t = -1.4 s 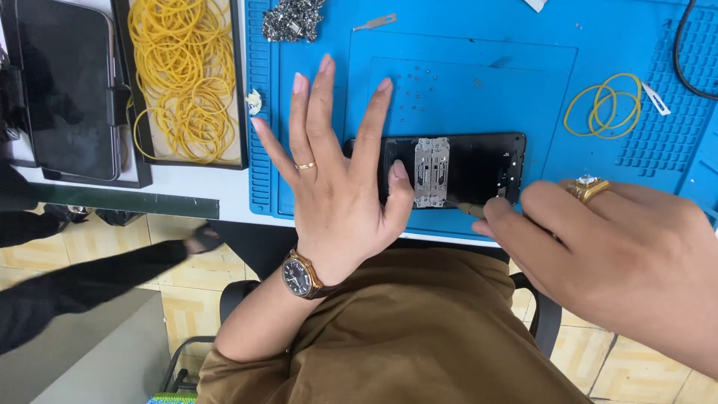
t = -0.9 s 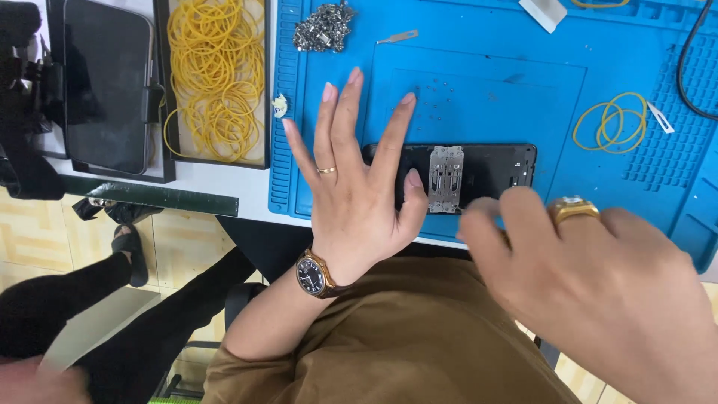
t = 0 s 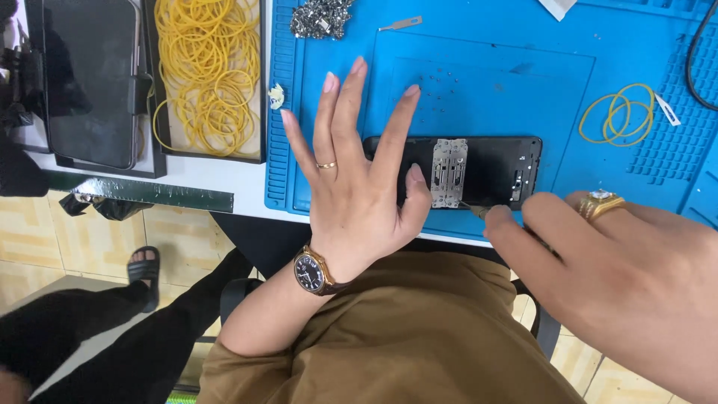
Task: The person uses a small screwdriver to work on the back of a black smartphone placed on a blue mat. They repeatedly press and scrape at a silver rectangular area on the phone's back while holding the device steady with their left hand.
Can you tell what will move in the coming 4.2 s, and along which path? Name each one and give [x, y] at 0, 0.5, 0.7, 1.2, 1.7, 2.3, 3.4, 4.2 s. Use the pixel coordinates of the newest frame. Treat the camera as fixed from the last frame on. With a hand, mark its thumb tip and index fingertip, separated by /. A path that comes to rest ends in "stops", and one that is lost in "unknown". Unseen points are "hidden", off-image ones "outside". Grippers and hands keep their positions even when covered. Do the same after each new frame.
small olive and yellow screwdriver: [482, 213] [524, 97] [523, 99] [558, 90] [572, 92] [566, 138] [547, 164] [535, 169]
left hand: [415, 167]/[416, 93] [421, 158]/[418, 82] [438, 158]/[444, 89] [454, 155]/[454, 85] [456, 150]/[454, 104] [464, 149]/[460, 95] [447, 148]/[432, 117] [440, 182]/[432, 146]
right hand: [533, 230]/[509, 214] [526, 102]/[529, 90] [524, 106]/[528, 88] [554, 92]/[562, 83] [571, 105]/[589, 78] [569, 154]/[587, 120] [557, 204]/[566, 135] [546, 208]/[553, 137]

